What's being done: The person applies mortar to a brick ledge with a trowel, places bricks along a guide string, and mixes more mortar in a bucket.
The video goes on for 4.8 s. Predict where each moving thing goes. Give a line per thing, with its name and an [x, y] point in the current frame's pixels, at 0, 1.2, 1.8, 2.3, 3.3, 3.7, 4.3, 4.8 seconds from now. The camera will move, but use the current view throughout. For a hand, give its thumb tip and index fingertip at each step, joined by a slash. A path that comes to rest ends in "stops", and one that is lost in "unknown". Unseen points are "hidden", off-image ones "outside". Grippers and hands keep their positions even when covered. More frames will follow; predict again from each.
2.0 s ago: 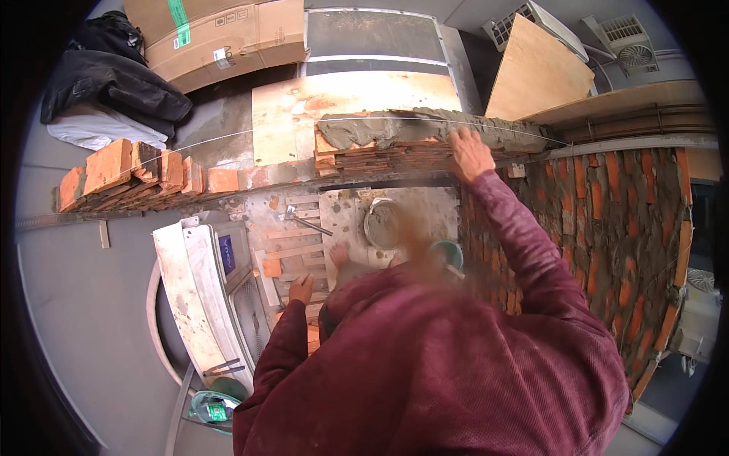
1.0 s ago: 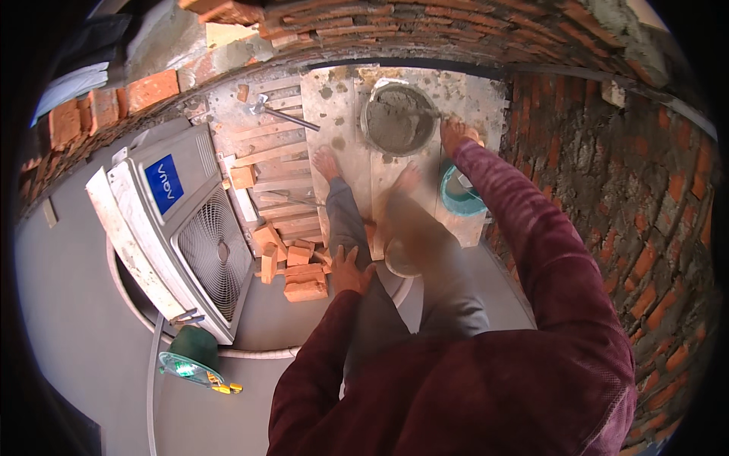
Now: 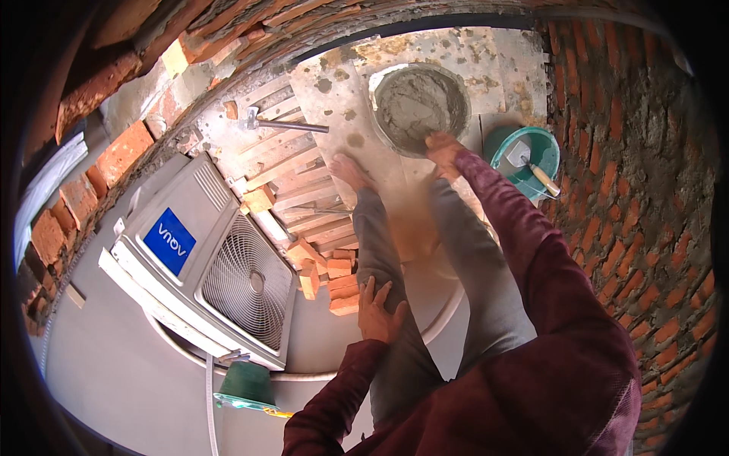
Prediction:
left hand: [404, 305]/[390, 283] [280, 256]/[270, 234] [329, 281]/[315, 257] [349, 276]/[328, 250] [308, 216]/[301, 198] [275, 206]/[273, 192] [301, 220]/[303, 210] [309, 258]/[315, 251]
right hand: [432, 157]/[432, 151] [656, 340]/[668, 320] unknown

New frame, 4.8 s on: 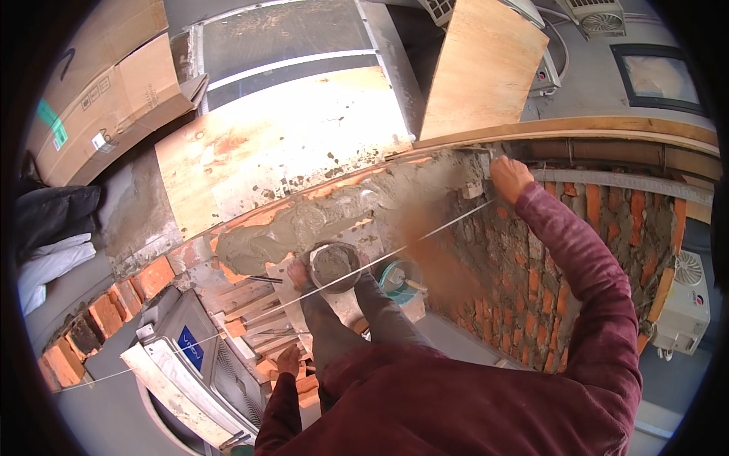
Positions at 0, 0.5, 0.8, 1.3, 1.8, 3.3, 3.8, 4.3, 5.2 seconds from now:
steel trowel with wooden handle: [483, 166] [443, 173] [553, 245] [420, 222] [388, 278] [377, 240] [378, 241] [376, 244] [447, 293]
orange half brick: [235, 328] [235, 328] [235, 328] [235, 328] [235, 328] [235, 328] [232, 323] [242, 318] [326, 384]
left hand: [295, 349]/[296, 347] [300, 344]/[301, 341] [278, 336]/[279, 332] [279, 358]/[274, 349] [335, 399]/[333, 393] [253, 340]/[239, 339] [239, 313]/[222, 317] [254, 322]/[235, 324] [307, 408]/[310, 363]
right hand: [499, 176]/[501, 175] [495, 219]/[480, 193] [559, 310]/[551, 300] [439, 202]/[435, 210] [396, 305]/[398, 298] [383, 265]/[389, 265] [370, 269]/[375, 264] [381, 270]/[384, 266] [449, 319]/[451, 313]

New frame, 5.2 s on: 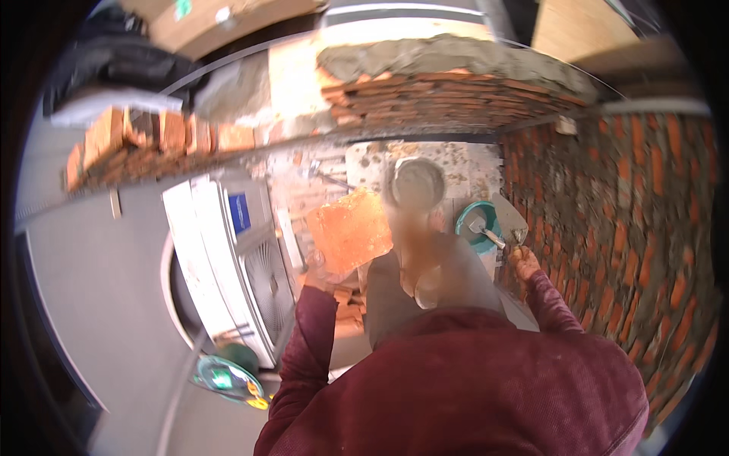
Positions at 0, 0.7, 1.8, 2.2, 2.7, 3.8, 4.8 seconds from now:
steel trowel with wooden handle: [511, 226] [515, 237] [541, 254] [579, 208] [691, 158] [633, 74] [644, 84]
orange half brick: [349, 230] [654, 115] [603, 84] [604, 83] [597, 80] [593, 81] [591, 83]
left hand: [314, 256]/[340, 216] [649, 119]/[637, 79] [586, 98]/[591, 76] [588, 97]/[593, 75] [583, 97]/[587, 78] stops
right hand: [510, 257]/[513, 252] [503, 258]/[501, 258] [535, 271]/[535, 270] [581, 241]/[578, 243] [661, 131]/[664, 127] [608, 75]/[610, 74] [616, 73]/[619, 74]

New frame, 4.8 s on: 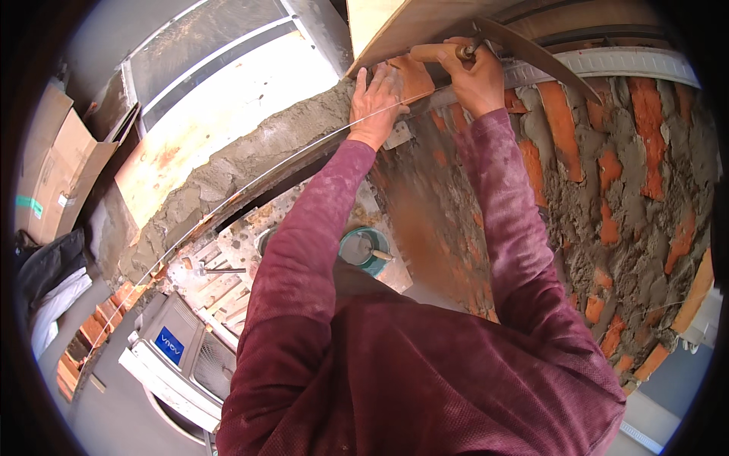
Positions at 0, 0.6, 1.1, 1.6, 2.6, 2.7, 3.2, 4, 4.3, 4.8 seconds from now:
steel trowel with wooden handle: [507, 48] [507, 54] [478, 38] [488, 37] [409, 194] [387, 186] [295, 217] [292, 260] [291, 253] [282, 274]
left hand: [405, 108]/[401, 75] [404, 108]/[403, 78] [408, 107]/[404, 78] [404, 108]/[398, 82] [356, 211]/[357, 185] [335, 264]/[333, 243] [283, 345]/[279, 338] [303, 366]/[310, 371] [297, 369]/[312, 382] [295, 368]/[291, 382]
right hand: [441, 55]/[452, 48] [443, 61]/[450, 49] [432, 60]/[437, 48] [435, 60]/[441, 48] [421, 236]/[419, 237] [389, 231]/[389, 234] [297, 217]/[299, 230] [313, 271]/[309, 259] [309, 267]/[312, 257] [299, 284]/[300, 277]

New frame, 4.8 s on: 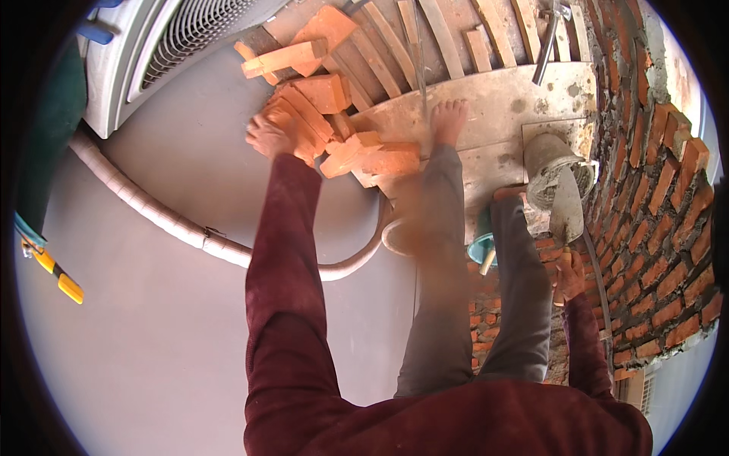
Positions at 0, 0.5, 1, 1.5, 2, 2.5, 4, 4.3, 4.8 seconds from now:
steel trowel with wooden handle: [566, 212] [579, 232] [567, 310] [530, 341] [570, 421] outside [618, 427] [634, 401] [621, 425]
full-length orange brick: [279, 129] [311, 176] [647, 359] [645, 385] [641, 368] stops
left hand: [298, 121]/[259, 116] [314, 147]/[296, 133] [624, 399]/[668, 326] [636, 381]/[646, 385] [636, 364]/[644, 367] [634, 363]/[643, 364] [639, 360]/[651, 364] [639, 362]/[651, 366] [639, 364]/[656, 364]
right hand: [562, 257]/[563, 254] [571, 280]/[573, 269] [545, 334]/[539, 328] [512, 351]/[507, 346] [553, 435]/[552, 428] [597, 448]/[598, 445] [630, 415]/[631, 413] [636, 393]/[636, 393] [632, 413]/[633, 411]

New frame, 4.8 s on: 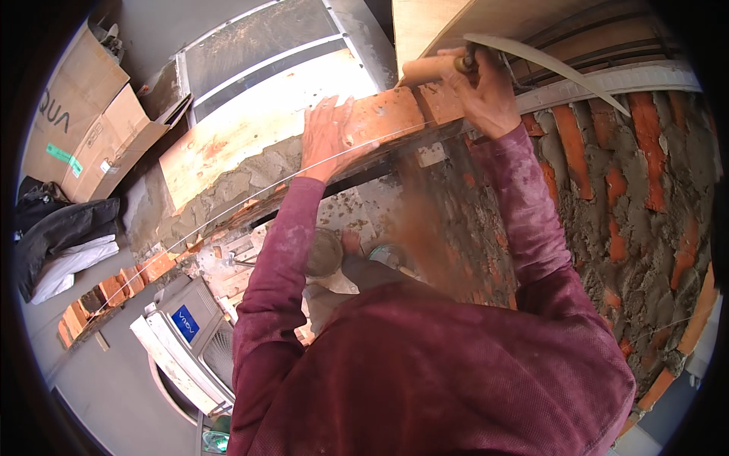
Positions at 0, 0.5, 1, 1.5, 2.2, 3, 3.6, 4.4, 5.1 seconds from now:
steel trowel with wooden handle: [507, 55] [481, 37] [510, 70] [507, 106] [490, 108] [481, 90] [467, 72] [455, 168] [317, 200]
left hand: [370, 142]/[352, 99] [362, 148]/[343, 106] [358, 159]/[346, 107] [357, 161]/[345, 108] [358, 157]/[346, 107] [360, 159]/[347, 109] [363, 154]/[345, 104] [321, 293]/[313, 271] [277, 347]/[271, 340]
right hand: [448, 67]/[451, 56] [422, 73]/[429, 57] [444, 87]/[439, 67] [453, 115]/[441, 91] [428, 117]/[420, 95] [420, 104]/[413, 89] [419, 88]/[423, 75] [461, 196]/[450, 202] [326, 202]/[314, 215]

